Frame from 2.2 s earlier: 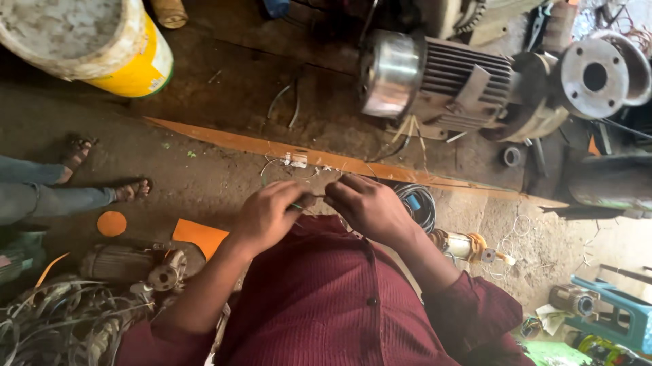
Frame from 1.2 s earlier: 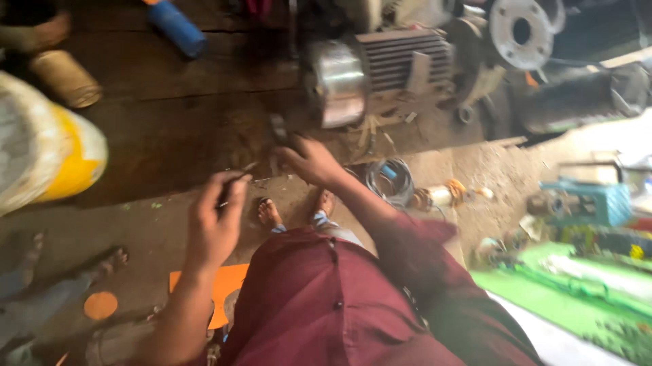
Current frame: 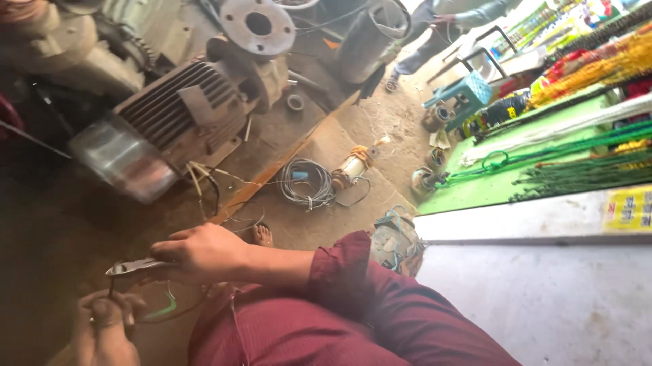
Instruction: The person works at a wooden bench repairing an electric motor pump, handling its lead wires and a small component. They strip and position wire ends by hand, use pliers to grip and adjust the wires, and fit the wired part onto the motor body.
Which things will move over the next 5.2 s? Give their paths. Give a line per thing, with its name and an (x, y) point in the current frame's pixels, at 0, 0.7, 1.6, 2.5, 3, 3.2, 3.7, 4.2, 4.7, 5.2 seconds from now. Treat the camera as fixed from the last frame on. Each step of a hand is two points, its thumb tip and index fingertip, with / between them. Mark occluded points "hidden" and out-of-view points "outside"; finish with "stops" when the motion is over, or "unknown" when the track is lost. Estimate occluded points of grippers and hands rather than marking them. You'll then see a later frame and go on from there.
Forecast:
dark metal cutting pliers: (141, 266) (151, 251) (137, 273) (169, 264) (166, 263) (169, 257) (172, 268) (165, 284) (159, 257) (149, 254)
short black and green wires: (127, 302) (110, 282) (130, 279) (155, 278) (162, 285) (155, 265) (154, 279) (146, 290) (153, 261) (145, 258)
left hand: (106, 302)/(121, 302) (109, 287)/(115, 279) (129, 274)/(128, 267) (156, 272)/(146, 265) (143, 266)/(148, 257) (170, 264)/(153, 257) (201, 276)/(160, 275) (171, 282)/(153, 291) (175, 260)/(152, 258) (173, 254)/(138, 253)
right hand: (161, 276)/(155, 255) (171, 265)/(178, 253) (167, 278)/(158, 259) (190, 281)/(181, 263) (191, 270)/(180, 254) (189, 268)/(181, 250) (197, 285)/(169, 259) (182, 302)/(159, 281) (187, 274)/(160, 245) (180, 268)/(159, 237)

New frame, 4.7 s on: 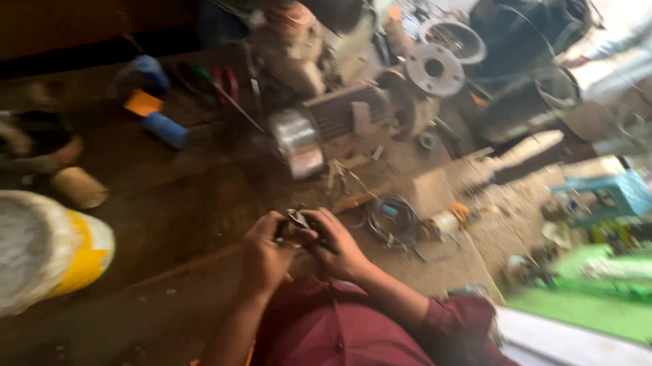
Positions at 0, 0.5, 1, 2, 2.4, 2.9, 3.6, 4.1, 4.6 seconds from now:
dark metal cutting pliers: (302, 223) (301, 216) (309, 227) (276, 226) (287, 228) (306, 236) (299, 229) (306, 236) (304, 229)
short black and green wires: (287, 226) (285, 221) (287, 229) (253, 244) (265, 242) (279, 242) stops
left hand: (303, 232)/(287, 224) (304, 226)/(282, 215) (298, 239)/(283, 228) (272, 243)/(251, 241) (277, 245)/(263, 239) (287, 245)/(276, 241) (291, 245)/(271, 240) (291, 249)/(276, 248) (286, 245)/(271, 249)
right hand: (305, 247)/(297, 216) (303, 240)/(297, 209) (313, 256)/(296, 224) (279, 250)/(257, 218) (285, 250)/(273, 222) (298, 272)/(280, 237) (301, 251)/(277, 215) (302, 272)/(284, 237) (294, 274)/(278, 228)

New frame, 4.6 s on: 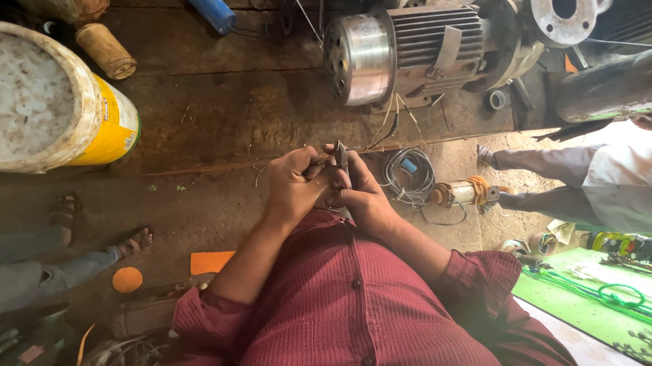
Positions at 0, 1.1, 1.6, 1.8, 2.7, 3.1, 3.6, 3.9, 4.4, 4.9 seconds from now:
dark metal cutting pliers: (341, 159) (285, 92) (285, 92) (285, 92) (285, 92) (285, 92) hidden hidden hidden hidden
short black and green wires: (328, 163) (340, 205) (463, 189) (466, 201) (491, 209) (483, 232) (448, 226) (421, 214) (413, 212) (424, 204)
left hand: (334, 169)/(319, 169) (330, 187)/(341, 185) (424, 182)/(422, 178) (454, 204)/(462, 194) (495, 230)/(488, 221) (478, 226)/(474, 214) (440, 207)/(441, 195) (423, 201)/(415, 195) (408, 193)/(413, 186) (416, 194)/(430, 184)
right hand: (335, 200)/(328, 149) (348, 218)/(339, 183) (454, 214)/(449, 200) (461, 223)/(450, 218) (481, 233)/(479, 220) (506, 235)/(498, 221) (464, 219)/(465, 201) (442, 220)/(442, 202) (428, 202)/(422, 200) (440, 208)/(439, 192)

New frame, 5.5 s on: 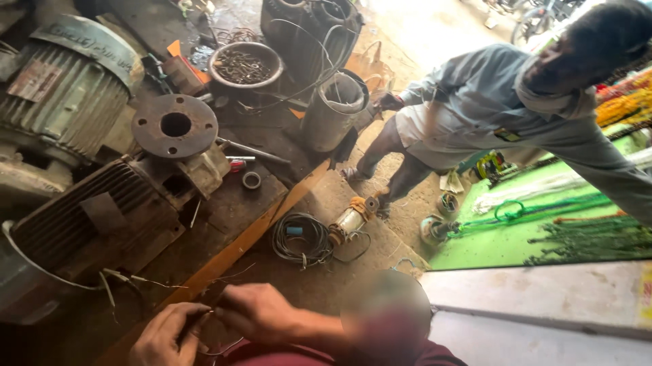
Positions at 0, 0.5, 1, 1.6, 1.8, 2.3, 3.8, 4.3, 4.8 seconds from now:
short black and green wires: (214, 325) (223, 314) (236, 293) (236, 278) (226, 295) (189, 309) (161, 292) (171, 287) (161, 305)
motor lead wires: (122, 285) (122, 285) (122, 285) (122, 285) (122, 285) (122, 285) (124, 273) (134, 267) (131, 266)
left hand: (202, 319)/(202, 307) (213, 312)/(209, 303) (225, 291)/(222, 285) (225, 268)/(217, 264) (215, 285)/(207, 286) (182, 305)/(178, 300) (142, 284)/(139, 282) (149, 273)/(154, 274) (149, 274)/(156, 272)
right hand: (222, 314)/(214, 300) (234, 309)/(221, 295) (254, 288)/(243, 271) (260, 269)/(249, 256) (254, 300)/(236, 278) (211, 304)/(202, 283) (165, 283)/(167, 274) (169, 276)/(167, 265) (157, 292)/(150, 286)

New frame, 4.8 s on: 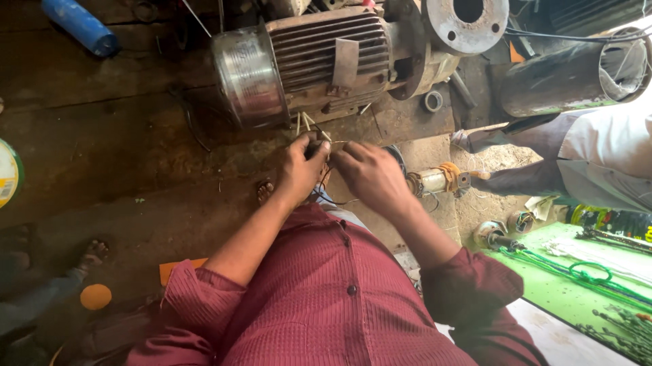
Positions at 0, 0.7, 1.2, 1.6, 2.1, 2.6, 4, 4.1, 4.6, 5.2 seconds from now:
dark metal cutting pliers: (189, 112) (189, 112) (189, 112) (189, 112) (189, 112) (189, 112) (189, 112) (189, 112) (189, 112) (176, 126)
short black and green wires: (328, 178) (322, 181) (322, 178) (324, 176) (322, 176) (318, 184) (317, 187) (322, 178) (310, 174) (320, 160)
left hand: (328, 143)/(328, 144) (321, 145)/(318, 143) (320, 147)/(316, 142) (318, 147)/(315, 143) (317, 148)/(314, 143) (317, 149)/(314, 141) (317, 147)/(312, 140) (318, 145)/(312, 137) (315, 140)/(312, 139) (217, 118)/(167, 99)
right hand: (339, 168)/(336, 159) (334, 133)/(336, 131) (330, 151)/(332, 153) (330, 163)/(325, 158) (328, 167)/(327, 159) (334, 149)/(336, 141) (329, 178)/(332, 164) (328, 169)/(331, 154) (319, 155)/(318, 155) (351, 180)/(358, 160)

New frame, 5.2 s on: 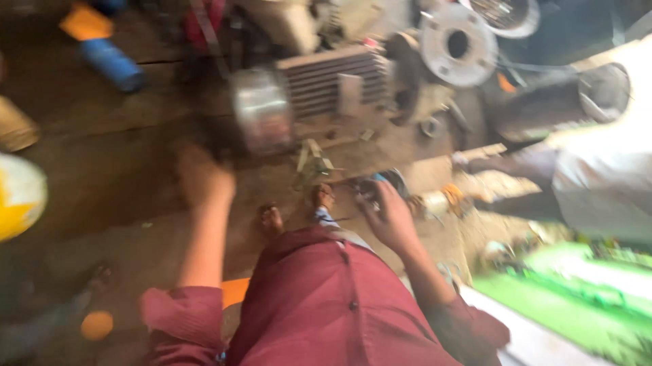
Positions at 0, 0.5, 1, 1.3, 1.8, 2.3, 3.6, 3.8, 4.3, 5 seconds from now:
dark metal cutting pliers: (196, 155) (184, 168) (413, 191) (422, 173) (353, 174) (329, 170) (388, 151) (377, 149) stops
short black and green wires: (318, 178) (318, 178) (318, 178) (331, 174) (319, 187) (318, 186) (333, 182) (333, 182) (333, 182) hidden
red-handled pliers: (203, 27) (203, 27) (203, 27) (203, 27) (203, 27) (203, 27) (203, 27) (203, 27) (203, 27) (255, 193)
left hand: (232, 146)/(187, 130) (195, 182)/(185, 200) (381, 216)/(379, 206) (354, 176)/(346, 175) (314, 186)/(307, 183) (319, 178)/(306, 180) (193, 174)/(182, 172) (192, 121)/(171, 109) (189, 41)/(186, 42) (248, 149)/(242, 144)
right hand: (358, 202)/(364, 183) (411, 208)/(422, 183) (427, 189)/(404, 173) (427, 179)/(420, 154) (362, 183)/(349, 169) (340, 178)/(327, 167) (393, 164)/(383, 143) (383, 163)/(384, 138) (393, 226)/(395, 216) (342, 246)/(355, 214)

